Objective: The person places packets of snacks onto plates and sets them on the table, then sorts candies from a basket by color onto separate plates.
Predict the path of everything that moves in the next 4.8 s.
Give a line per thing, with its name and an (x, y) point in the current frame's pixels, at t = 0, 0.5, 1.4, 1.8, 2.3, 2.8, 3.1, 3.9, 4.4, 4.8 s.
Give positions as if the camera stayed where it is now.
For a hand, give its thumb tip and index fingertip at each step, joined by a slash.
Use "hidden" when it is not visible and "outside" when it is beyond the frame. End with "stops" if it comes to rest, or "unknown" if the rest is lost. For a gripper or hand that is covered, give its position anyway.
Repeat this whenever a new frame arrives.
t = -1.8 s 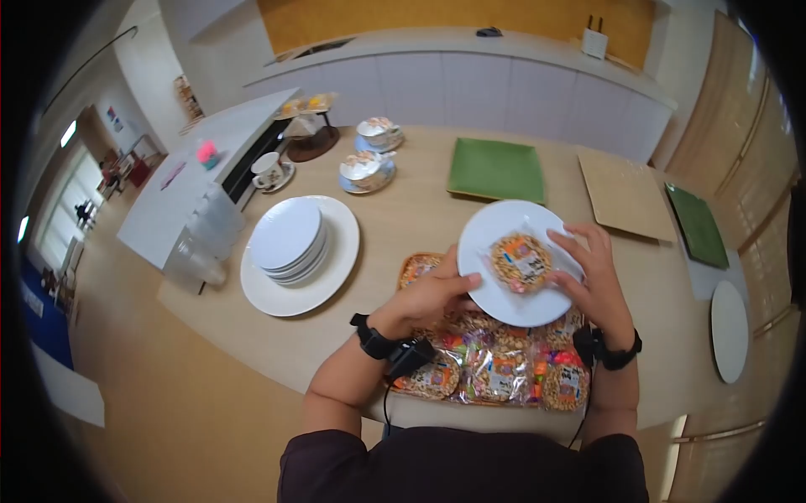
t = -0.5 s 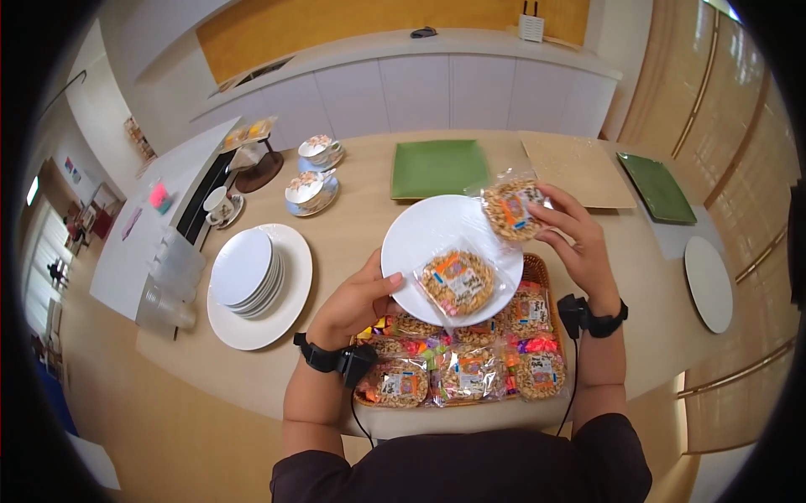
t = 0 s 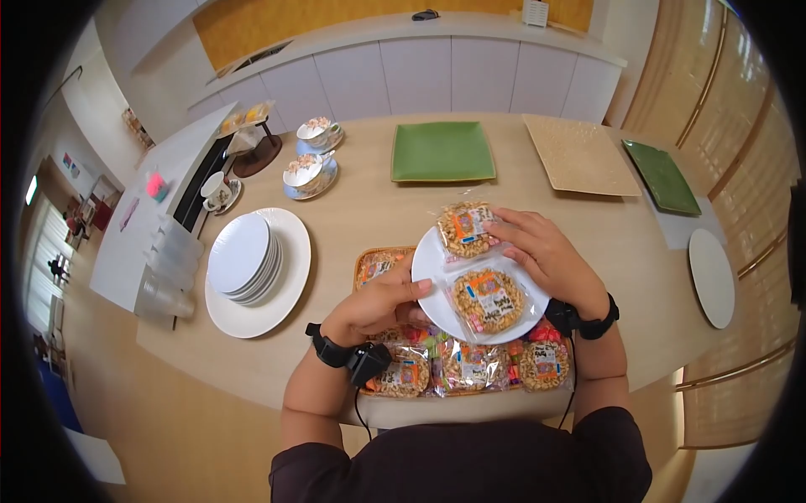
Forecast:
small white plate: (481, 279) (433, 224) (482, 276) (464, 255) (426, 220) (439, 236) (462, 254) (458, 231) (594, 167) (661, 183)
round snack packet: (487, 301) (454, 258) (485, 326) (484, 298) (460, 251) (471, 265) hidden hidden hidden hidden
round snack packet: (469, 229) (435, 197) hidden hidden hidden hidden hidden hidden hidden hidden
round snack packet: (528, 305) (522, 311) (500, 252) (474, 226) (427, 187) (443, 201) (469, 217) (449, 197) (599, 145) (670, 172)
round snack packet: (478, 316) (478, 316) hidden hidden (483, 310) (526, 333) (488, 288) (461, 256) (575, 172) (646, 169)
left hand: (436, 282)/(442, 249) (393, 245)/(394, 216) (439, 284)/(445, 251) (426, 268)/(431, 240) (391, 238)/(389, 212) (407, 249)/(407, 221) (429, 265)/(431, 238) (398, 240)/(407, 222) (401, 257)/(408, 228) (394, 284)/(401, 244)
right hand: (509, 253)/(495, 225) (516, 343)/(506, 297) (524, 292)/(499, 236) (528, 306)/(527, 244) (494, 332)/(469, 286) (555, 366)/(511, 324) (517, 313)/(491, 266) (505, 227)/(486, 218) (617, 190)/(606, 179) (662, 190)/(662, 185)

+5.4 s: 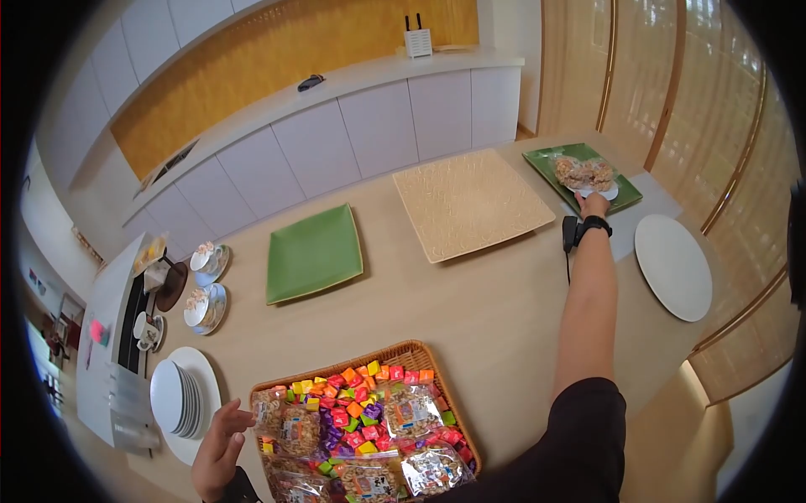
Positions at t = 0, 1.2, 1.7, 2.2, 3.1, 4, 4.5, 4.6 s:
small white plate: (591, 185) (570, 198) stops
small white plate: (166, 395) (166, 395) (171, 392) (167, 392) (281, 386) (341, 435) (341, 427) (337, 422)
round snack packet: (270, 411) (270, 411) (270, 411) (273, 418) (303, 385) (358, 451) (371, 460) (370, 455)
round snack packet: (413, 410) (413, 410) (413, 410) (413, 410) (413, 410) (357, 367) (311, 418) (314, 410)
left hand: (244, 437)/(238, 403) (169, 411)/(161, 387) (165, 412)/(154, 419) (151, 409)/(144, 411) (233, 408)/(231, 368) (285, 440)/(294, 399) (288, 437)/(295, 397) (283, 434)/(290, 392)
right hand: (591, 190)/(595, 186) (404, 319)/(394, 302) (299, 464)/(263, 426) (276, 447)/(258, 405) (309, 436)/(290, 375) (362, 360)/(379, 339) (343, 425)/(329, 399) (355, 429)/(335, 397)

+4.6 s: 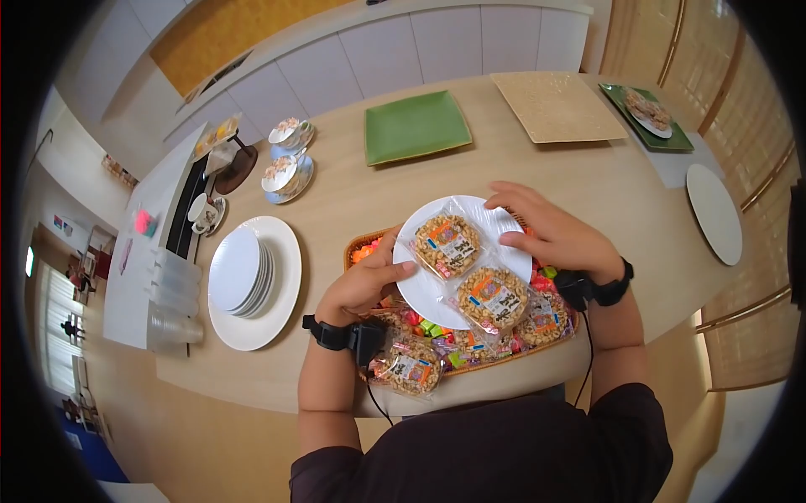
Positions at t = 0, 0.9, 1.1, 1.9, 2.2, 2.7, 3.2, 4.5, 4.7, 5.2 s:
small white plate: (462, 262) (401, 230) (406, 235) (367, 199) (385, 203) (417, 224) (434, 236) (489, 120) (534, 96) (554, 94)
round snack packet: (492, 298) (460, 241) (467, 257) (413, 198) (429, 208) (459, 243) hidden hidden hidden hidden
round snack packet: (445, 244) (400, 210) (400, 215) hidden hidden hidden hidden hidden hidden hidden
round snack packet: (544, 319) (513, 264) (429, 211) (357, 183) (372, 187) (406, 207) (415, 211) (482, 91) (529, 76) (549, 77)
round snack packet: (481, 345) (481, 345) (481, 345) (464, 337) (469, 342) (513, 211) (473, 242) (515, 132) (539, 111) (553, 98)
left hand: (417, 264)/(418, 228) (376, 237)/(372, 206) (384, 243)/(381, 208) (344, 223)/(337, 202) (355, 227)/(348, 202) (382, 240)/(377, 207) (401, 249)/(397, 215) (349, 224)/(355, 197) (339, 222)/(343, 195) (313, 222)/(311, 195)
right hand: (508, 245)/(495, 209) (543, 315)/(493, 244) (443, 248)/(420, 166) (488, 348)/(441, 314) (489, 348)/(441, 319) (536, 182)/(528, 170) (486, 207)/(475, 199) (535, 137)/(521, 132) (558, 117)/(552, 111) (568, 112)/(568, 113)

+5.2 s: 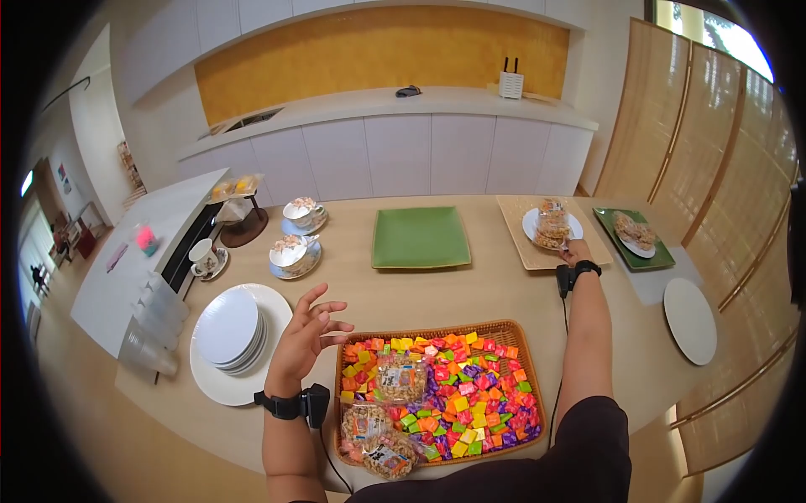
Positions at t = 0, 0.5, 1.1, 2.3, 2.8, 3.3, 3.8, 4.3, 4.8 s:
small white plate: (228, 324) (228, 324) (228, 324) (226, 303) (396, 337) (374, 317) (405, 332) (382, 313) (380, 317)
round snack packet: (401, 379) (401, 379) (401, 379) (404, 344) (408, 327) (398, 309) (441, 311) (410, 300) (412, 308)
round snack packet: (389, 454) (389, 454) (389, 454) (389, 454) (389, 454) (384, 454) (358, 312) (353, 300) (353, 303)
round snack packet: (365, 424) (365, 424) (365, 424) (365, 424) (365, 424) (365, 424) (365, 424) (364, 424) (376, 392)
left hand: (326, 314)/(326, 288) (317, 310)/(316, 286) (208, 326)/(193, 322) (190, 322)/(187, 318) (349, 326)/(351, 309) (329, 314)/(329, 299) (356, 328)/(356, 309) (342, 320)/(337, 298) (344, 324)/(341, 296)
right hand: (562, 237)/(562, 238) (563, 240)/(565, 239) (592, 232)/(592, 228) (416, 381)/(407, 321) (415, 361)/(409, 308) (415, 466)/(356, 456) (358, 341)/(352, 283) (383, 454)/(360, 424) (403, 416)/(376, 382)

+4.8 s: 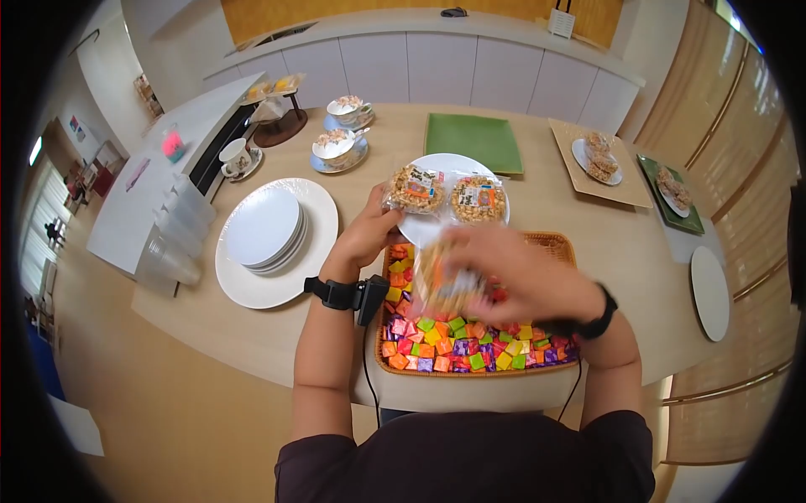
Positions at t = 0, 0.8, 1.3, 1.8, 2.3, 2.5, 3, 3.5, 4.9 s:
small white plate: (450, 202) (456, 208) (458, 205) (467, 149) (468, 137) (466, 138) (475, 140) stops
small white plate: (262, 226) (262, 226) (262, 226) (262, 226) (262, 226) (262, 226) (262, 226) (263, 225) (470, 199)
round snack packet: (417, 189) (413, 186) (419, 182) (430, 138) (437, 128) (437, 131) (446, 133) stops
round snack packet: (447, 279) (466, 193) (474, 192) (475, 148) (471, 135) (469, 137) (479, 138) stops
left hand: (405, 210)/(401, 183) (410, 208)/(407, 183) (410, 211)/(393, 167) (352, 180)/(339, 158) (244, 189)/(240, 175) (237, 194)/(233, 179) (225, 214)/(218, 203) (242, 243)/(227, 255) (434, 212)/(437, 193)
right hand: (475, 308)/(454, 265) (508, 222)/(491, 207) (508, 219)/(492, 208) (499, 169)/(490, 165) (490, 150)/(487, 144) (488, 151)/(486, 146) (504, 149)/(506, 149) (552, 252)/(546, 230) (553, 282)/(540, 255)

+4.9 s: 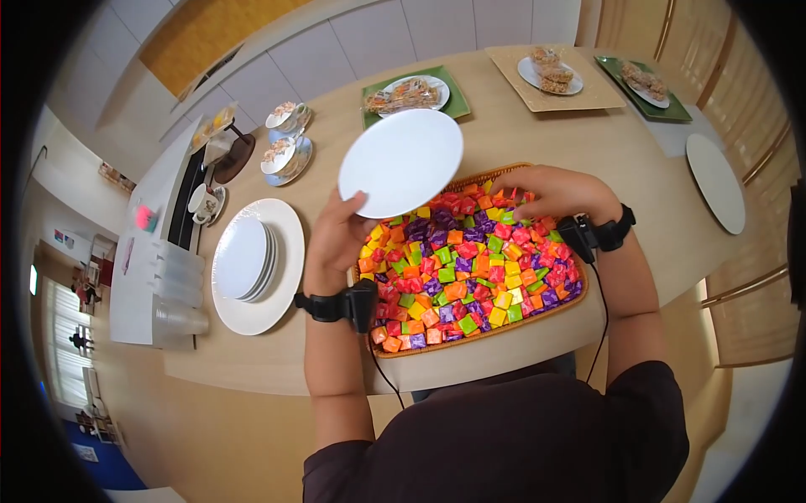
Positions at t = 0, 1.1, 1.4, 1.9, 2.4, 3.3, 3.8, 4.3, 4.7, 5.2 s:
small white plate: (401, 162) (441, 186) (430, 177) (436, 180) (426, 175) (386, 162) (396, 168) (382, 169) (392, 169) (421, 183)
green wrapped candy: hidden (472, 187) (458, 184) (464, 190) (456, 183) (414, 162) (427, 171) (412, 166) (422, 168) hidden
green wrapped candy: hidden hidden hidden hidden (508, 154) (404, 150) (418, 159) (402, 156) (412, 157) (432, 176)
green wrapped candy: hidden hidden hidden hidden hidden hidden (434, 192) (399, 179) (408, 181) (435, 199)
green wrapped candy: hidden hidden hidden hidden hidden (442, 256) (442, 256) (442, 256) (450, 265) (453, 192)
left hand: (362, 191)/(366, 170) (408, 206)/(407, 186) (399, 203)/(397, 181) (403, 204)/(403, 183) (394, 202)/(392, 178) (360, 194)/(357, 177) (369, 196)/(367, 177) (360, 196)/(359, 179) (365, 198)/(364, 179) (390, 200)/(390, 178)
right hand: (520, 219)/(497, 194) (497, 175)/(487, 167) (526, 212)/(519, 198) (530, 205)/(518, 197) (513, 153)/(514, 145) (472, 222)/(460, 216) (447, 201)/(446, 193) (435, 249)/(434, 243) (454, 271)/(443, 256) (445, 178)/(443, 169)

